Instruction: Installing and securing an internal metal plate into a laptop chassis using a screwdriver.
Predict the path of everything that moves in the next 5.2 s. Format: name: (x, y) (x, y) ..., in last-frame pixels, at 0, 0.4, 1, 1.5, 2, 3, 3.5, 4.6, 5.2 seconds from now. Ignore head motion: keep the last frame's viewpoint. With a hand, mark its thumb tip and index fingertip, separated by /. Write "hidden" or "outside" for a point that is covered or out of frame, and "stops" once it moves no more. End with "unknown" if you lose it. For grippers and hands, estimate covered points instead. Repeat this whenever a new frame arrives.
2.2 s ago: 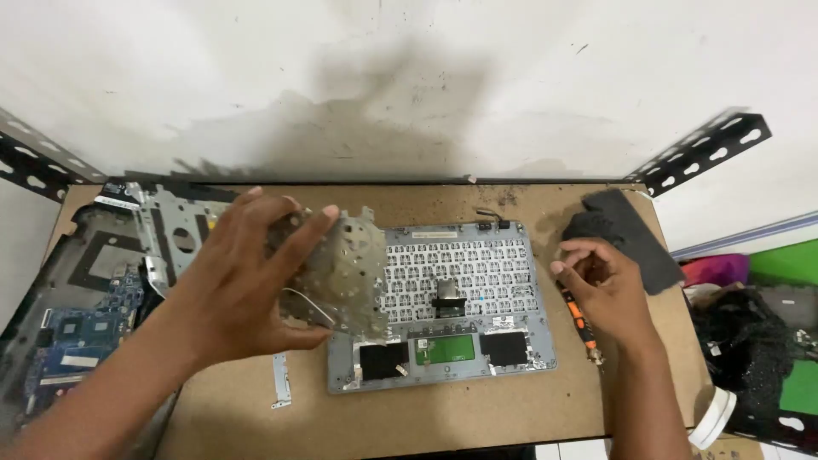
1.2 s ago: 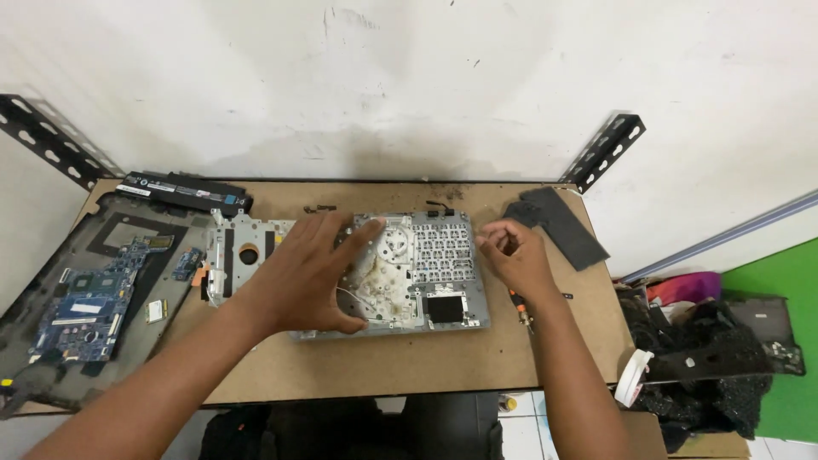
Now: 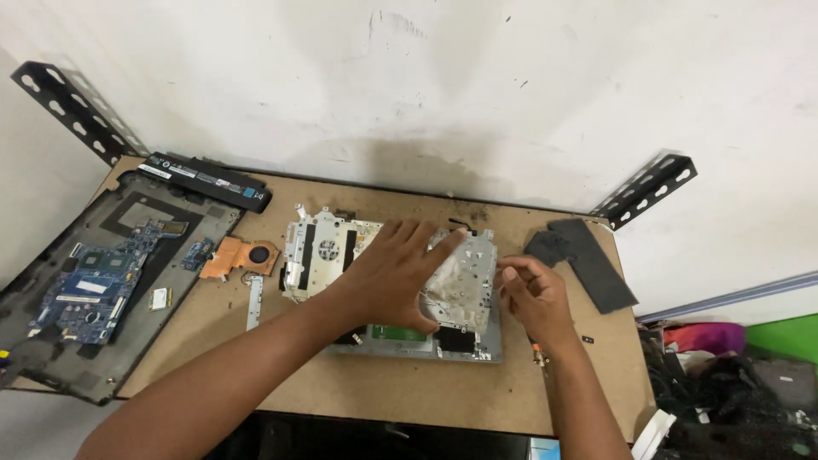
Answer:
perforated silver metal plate with white wire: (387, 270) (390, 265) (251, 230) (262, 241) (280, 238) (412, 270) stops
crumpled dark gray cloth: (546, 247) (546, 247) (546, 247) (546, 247) (547, 248) (578, 235) (594, 255) (576, 263) (602, 245)
left hand: (434, 331)/(463, 234) (438, 322)/(455, 226) (334, 255)/(303, 157) (359, 257)/(314, 175) (380, 266)/(338, 177) (458, 329)/(470, 243) (456, 332)/(471, 243) (577, 297)/(568, 254) (602, 255)/(600, 246)
right hand: (508, 267)/(498, 264) (506, 271)/(498, 267) (513, 268)/(512, 262) (569, 256)/(577, 243) (536, 260)/(554, 237) (579, 248)/(589, 251) (591, 262)/(604, 274) (572, 266)/(589, 273) (604, 258)/(603, 263)

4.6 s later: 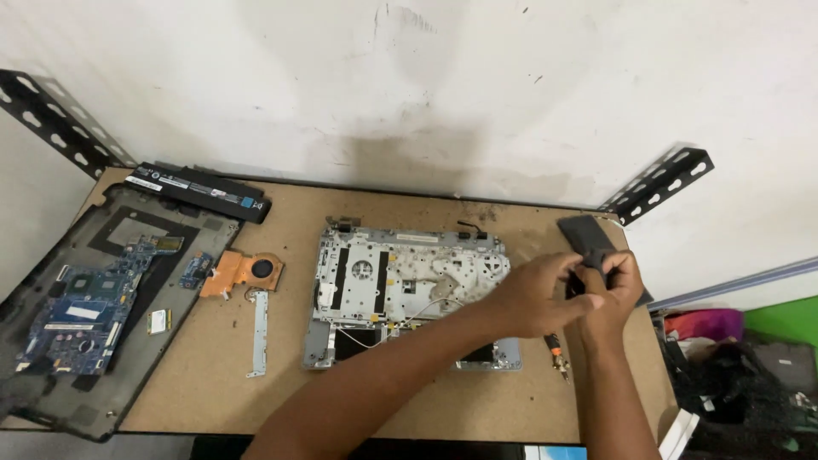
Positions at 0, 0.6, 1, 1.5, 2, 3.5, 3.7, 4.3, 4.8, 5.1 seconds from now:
crumpled dark gray cloth: (591, 266) (615, 247) (610, 251) (618, 254) (615, 254) (657, 274) (663, 273) (631, 271) (548, 288) (529, 287)
left hand: (600, 305)/(583, 258) (620, 259)/(615, 248) (614, 276)/(591, 280) (629, 279)/(619, 241) (631, 277)/(632, 240) (642, 265)/(643, 261) (659, 273)/(632, 300) (579, 255)/(574, 227) (363, 279)/(337, 242) (368, 291)/(334, 247)
right hand: (584, 268)/(603, 275) (619, 260)/(619, 266) (593, 262)/(616, 236) (617, 252)/(624, 244) (635, 252)/(637, 248) (666, 267)/(660, 261) (667, 267)/(664, 259) (638, 269)/(637, 265) (541, 279)/(522, 278) (518, 276)/(511, 277)

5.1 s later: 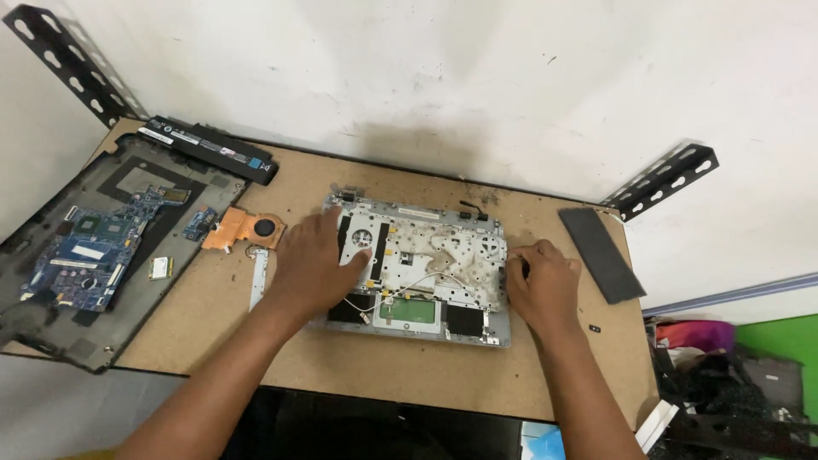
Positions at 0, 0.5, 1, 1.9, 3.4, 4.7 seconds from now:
perforated silver metal plate with white wire: (414, 256) (415, 258) (412, 254) (422, 249) (447, 224) (446, 216)
left hand: (366, 255)/(337, 211) (365, 276)/(333, 222) (350, 267)/(319, 215) (326, 215)/(331, 199) (376, 207)/(389, 195) (386, 230)/(396, 215)
right hand: (515, 257)/(508, 258) (511, 248)/(508, 256) (508, 247)/(504, 252) (528, 241)/(518, 248) (525, 193)/(515, 196) (538, 198)/(535, 200)

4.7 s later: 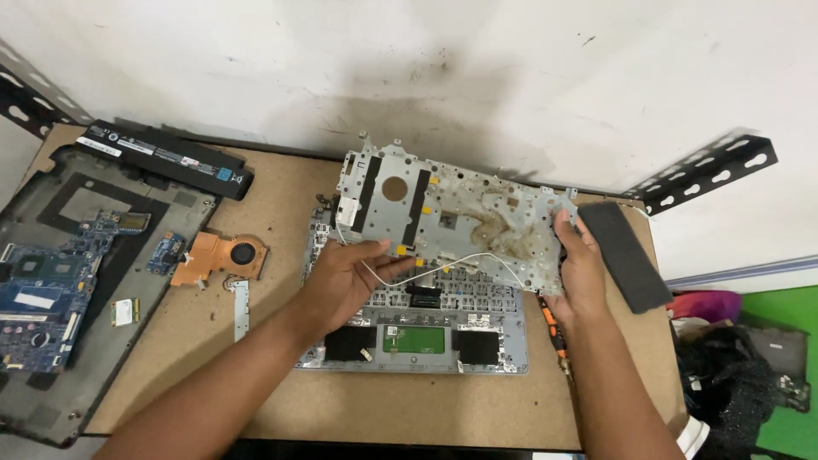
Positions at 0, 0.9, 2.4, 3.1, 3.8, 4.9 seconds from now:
perforated silver metal plate with white wire: (450, 220) (448, 225) (437, 224) (431, 219) (449, 223) (424, 217)
crumpled dark gray cloth: hidden (556, 256) (566, 252) (569, 240) (577, 267) (544, 272)
left hand: (383, 249)/(393, 229) (387, 257)/(397, 234) (380, 249)/(383, 219) (361, 229)/(362, 192) (378, 229)/(302, 164) (373, 211)/(307, 191)
right hand: (561, 207)/(554, 203) (550, 215)/(543, 207) (526, 240)/(540, 217) (530, 235)/(525, 219) (540, 231)/(538, 230) (508, 252)/(523, 288)

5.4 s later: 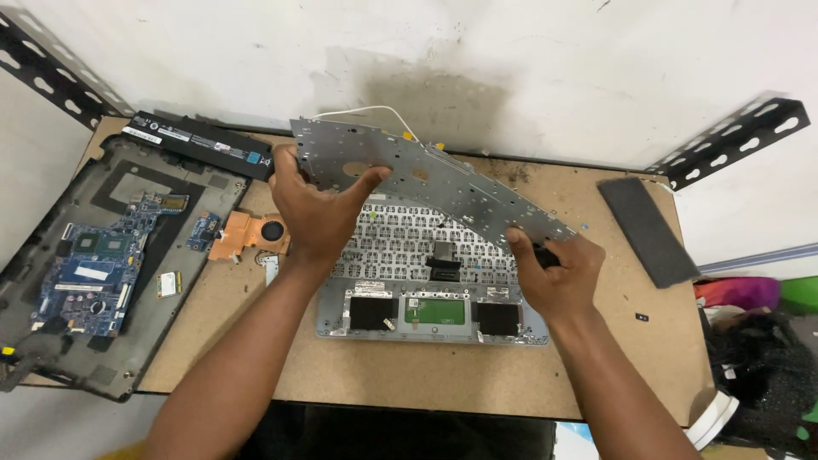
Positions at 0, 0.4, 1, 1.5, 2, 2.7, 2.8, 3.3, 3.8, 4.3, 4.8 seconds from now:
perforated silver metal plate with white wire: (429, 183) (432, 190) (415, 186) (453, 195) (451, 190) (454, 188) (454, 188) (457, 182) (462, 188) stops
crumpled dark gray cloth: (546, 257) (552, 252) (534, 271) (582, 242) (574, 240) (573, 232) (575, 233) (578, 228) (583, 231) (584, 227) (590, 222)
left hand: (392, 171)/(326, 159) (387, 182)/(325, 164) (369, 182)/(308, 165) (398, 196)/(336, 163) (399, 193)/(342, 159) (405, 198)/(344, 167) (407, 198)/(343, 166) (398, 194)/(348, 154) (377, 188)/(345, 155) (382, 189)/(373, 181) (392, 206)/(390, 185)
right hand: (516, 228)/(536, 275) (519, 227)/(540, 275) (485, 236)/(509, 273) (534, 217)/(560, 264) (534, 209)/(540, 244) (536, 209)/(563, 255) (544, 207)/(573, 254) (556, 202)/(571, 248) (557, 202)/(567, 237) (560, 199)/(569, 221) (570, 197)/(602, 184)

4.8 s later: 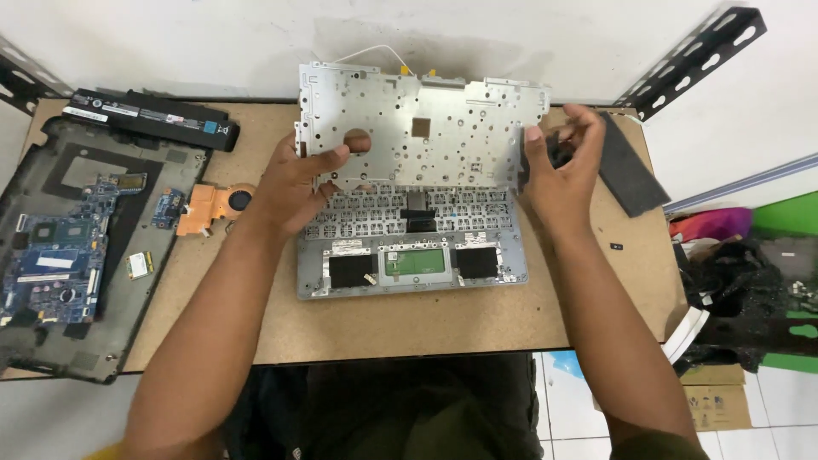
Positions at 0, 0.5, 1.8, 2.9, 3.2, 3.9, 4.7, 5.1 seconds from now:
crumpled dark gray cloth: (559, 149) (512, 158) (473, 135) (444, 165) (486, 136) (442, 168) (485, 147) (451, 173)
left hand: (356, 150)/(353, 131) (349, 153)/(351, 139) (359, 169)/(359, 143) (356, 172)/(353, 149) (358, 171)/(353, 144) (362, 174)/(360, 146) stops
right hand: (536, 125)/(568, 109) (489, 159)/(515, 140) (478, 143)/(468, 120) (433, 164)/(434, 144) (470, 137)/(482, 116) (423, 164)/(432, 151) (466, 144)/(472, 131) (435, 179)/(437, 162)

